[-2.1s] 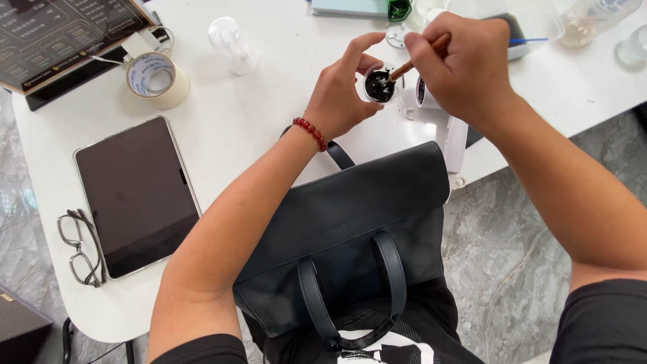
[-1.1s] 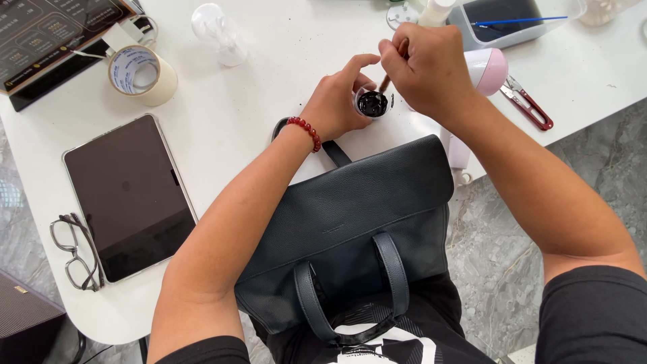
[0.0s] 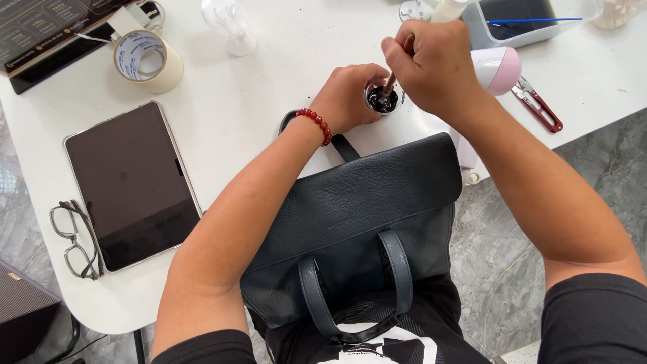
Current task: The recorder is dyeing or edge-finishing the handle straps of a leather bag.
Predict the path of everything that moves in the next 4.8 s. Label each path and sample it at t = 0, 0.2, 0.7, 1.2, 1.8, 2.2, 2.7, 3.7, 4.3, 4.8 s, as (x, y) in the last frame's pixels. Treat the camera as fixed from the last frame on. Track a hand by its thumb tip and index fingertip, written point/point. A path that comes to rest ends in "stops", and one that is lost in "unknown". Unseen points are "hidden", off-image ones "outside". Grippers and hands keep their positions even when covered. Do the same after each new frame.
wooden-handled dye applicator: (392, 76) (400, 72) (402, 65) (400, 70) (407, 74) (417, 72) (426, 67) hidden hidden (467, 114)
dark blue leather bag: (350, 231) (350, 231) (350, 231) (350, 231) (350, 231) (350, 231) (350, 231) (331, 224) stops
left hand: (380, 115)/(387, 78) (379, 116)/(385, 76) (387, 123)/(387, 77) (387, 125)/(389, 81) (382, 126)/(389, 72) (342, 120)/(341, 102) (284, 297)/(281, 288) (313, 314)/(313, 312) (314, 318)/(315, 311) (304, 315)/(312, 307)
right hand: (386, 38)/(402, 54) (400, 33)/(412, 52) (412, 28)/(419, 46) (400, 40)/(410, 58) (411, 41)/(418, 58) (439, 38)/(437, 58) (492, 45)/(478, 72) (500, 53)/(483, 70) (486, 69)/(467, 85) (499, 145)/(494, 145)

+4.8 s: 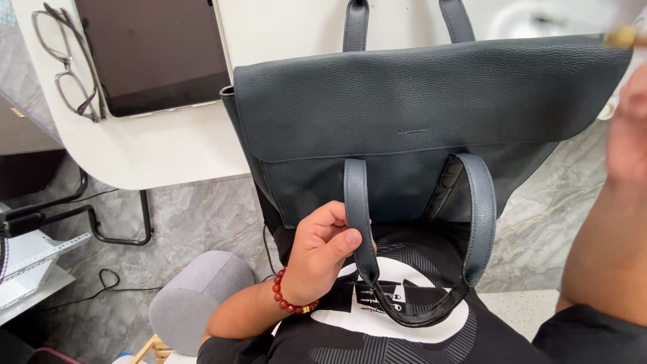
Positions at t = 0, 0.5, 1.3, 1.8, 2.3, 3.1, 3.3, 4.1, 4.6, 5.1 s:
wooden-handled dye applicator: (619, 38) (533, 237) (549, 262) (497, 302) (484, 294) (465, 282) (467, 288) (465, 288) (468, 304) (464, 304)
dark blue leather bag: (404, 136) (409, 144) (413, 146) (412, 139) (408, 146) (418, 146) (416, 148) (410, 155) stops
left hand: (354, 233)/(362, 227) (352, 240)/(361, 235) (367, 267)/(373, 233) (370, 261)/(373, 232) (368, 257)/(371, 231) (381, 262)/(381, 231) (382, 268)/(382, 235) (385, 276)/(382, 252) (388, 276)/(388, 244) (391, 277)/(389, 242)
right hand: (638, 95)/(630, 93) (572, 254)/(562, 214) (566, 279)/(557, 249) (516, 306)/(521, 277) outside/(634, 291) (474, 281)/(476, 259) (476, 286)/(481, 262) (478, 282)/(487, 260) (483, 294)/(487, 271) (478, 300)/(488, 278)

